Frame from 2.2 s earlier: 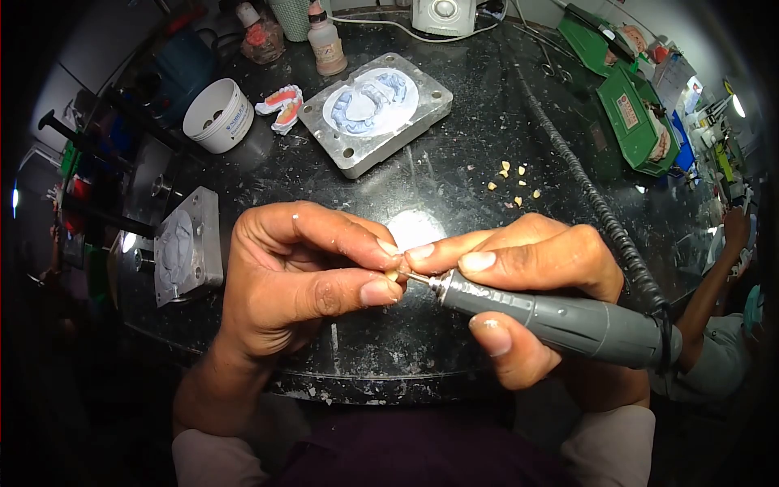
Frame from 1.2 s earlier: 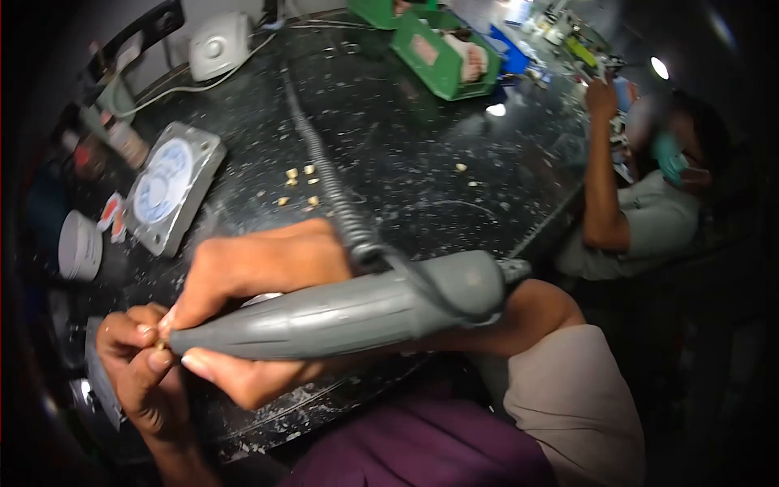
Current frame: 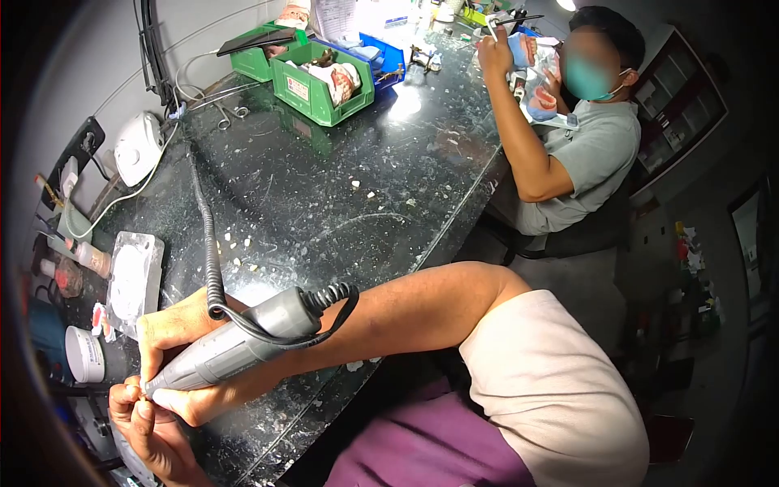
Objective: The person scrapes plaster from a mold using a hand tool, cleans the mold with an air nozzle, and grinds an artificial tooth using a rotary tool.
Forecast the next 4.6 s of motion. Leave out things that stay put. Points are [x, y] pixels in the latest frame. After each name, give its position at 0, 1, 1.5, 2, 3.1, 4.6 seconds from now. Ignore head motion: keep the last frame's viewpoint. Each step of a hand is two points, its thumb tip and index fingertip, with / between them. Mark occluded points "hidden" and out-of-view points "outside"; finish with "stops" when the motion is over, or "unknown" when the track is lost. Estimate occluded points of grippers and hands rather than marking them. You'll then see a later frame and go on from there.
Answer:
gray rotary handpiece: [231, 348] [210, 364] [189, 370] [194, 367] [192, 364] [199, 371]
small artificial tooth: [141, 396] [159, 389] [156, 390] [156, 391] [154, 390] [147, 381]
left hand: [139, 409]/[128, 382] [159, 407]/[140, 386] [159, 403]/[140, 383] [161, 407]/[141, 387] [159, 405]/[140, 383] [144, 396]/[134, 370]
right hand: [170, 397]/[159, 374] [182, 386]/[151, 366] [175, 392]/[154, 361] [179, 390]/[148, 367] [178, 387]/[151, 366] [178, 386]/[142, 363]

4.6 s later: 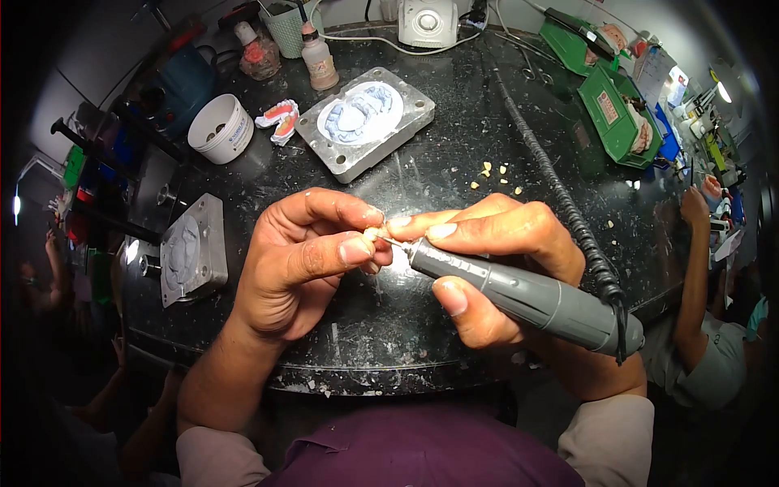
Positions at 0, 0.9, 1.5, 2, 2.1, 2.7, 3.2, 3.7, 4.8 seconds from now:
small artificial tooth: [371, 234] [370, 228] [377, 235] [373, 213] [373, 214] [374, 218] stops
left hand: [345, 243]/[361, 207] [339, 231]/[363, 199] [373, 260]/[356, 217] [348, 216]/[366, 181] [347, 222]/[367, 188] stops
right hand: [425, 275]/[436, 223] [426, 284]/[439, 225] [438, 296]/[460, 246] [436, 265]/[449, 224] [436, 265]/[449, 223] [432, 266]/[443, 219] [433, 269]/[446, 223] stops

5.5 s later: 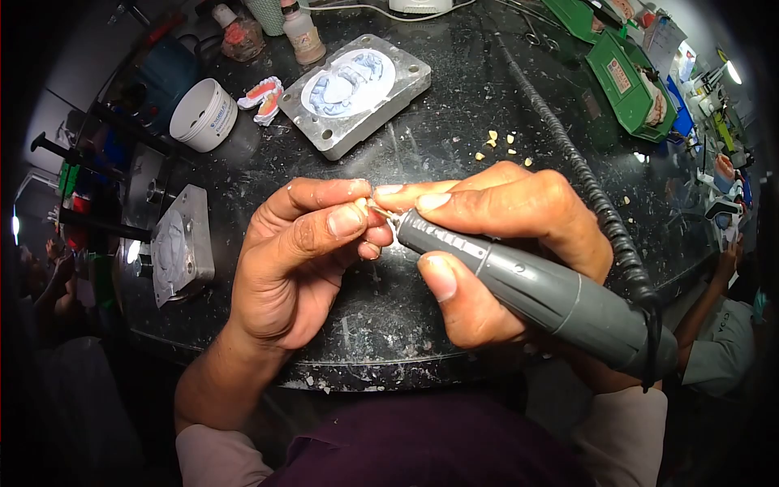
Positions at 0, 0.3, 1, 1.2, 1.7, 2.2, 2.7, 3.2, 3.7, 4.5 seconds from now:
gray rotary handpiece: [533, 290] [531, 292] [542, 279] [529, 300] [554, 237] [538, 288] [537, 287] [534, 286] [543, 277] [532, 283]
left hand: [327, 211]/[348, 170] [331, 211]/[352, 173] [336, 209]/[364, 178] [343, 202]/[366, 176] [338, 205]/[368, 184] [331, 205]/[359, 172] [332, 202]/[356, 167] [336, 205]/[359, 170] [323, 192]/[363, 158] unknown
right hand: [427, 255]/[437, 201] [423, 259]/[432, 211] [438, 245]/[442, 201] [422, 254]/[443, 206] [437, 233]/[439, 200] [438, 241]/[447, 204] [438, 255]/[449, 217] [434, 242]/[447, 200] [443, 241]/[449, 192] [432, 241]/[438, 195]

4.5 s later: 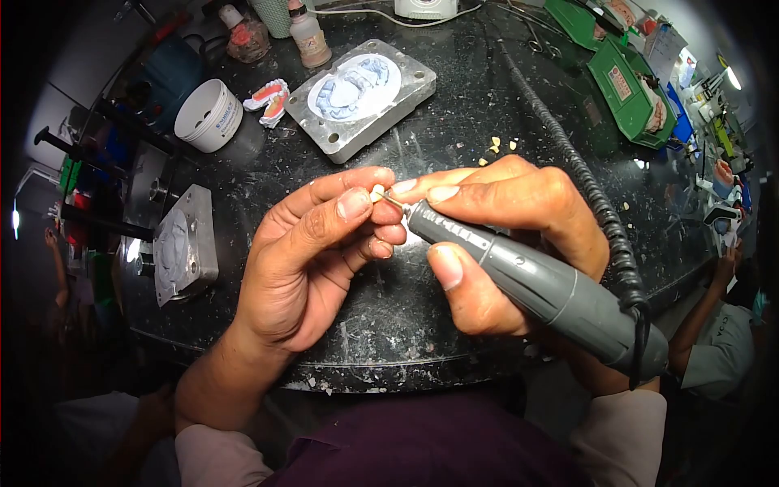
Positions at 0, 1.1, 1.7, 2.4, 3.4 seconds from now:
gray rotary handpiece: [536, 284] [546, 276] [561, 274] [539, 307] [568, 105]
small artificial tooth: hidden [378, 201] [374, 204] [367, 216] hidden
right hand: [439, 243]/[447, 199] [442, 240]/[448, 193] [452, 254]/[465, 196] [429, 285]/[445, 222] [509, 83]/[521, 82]

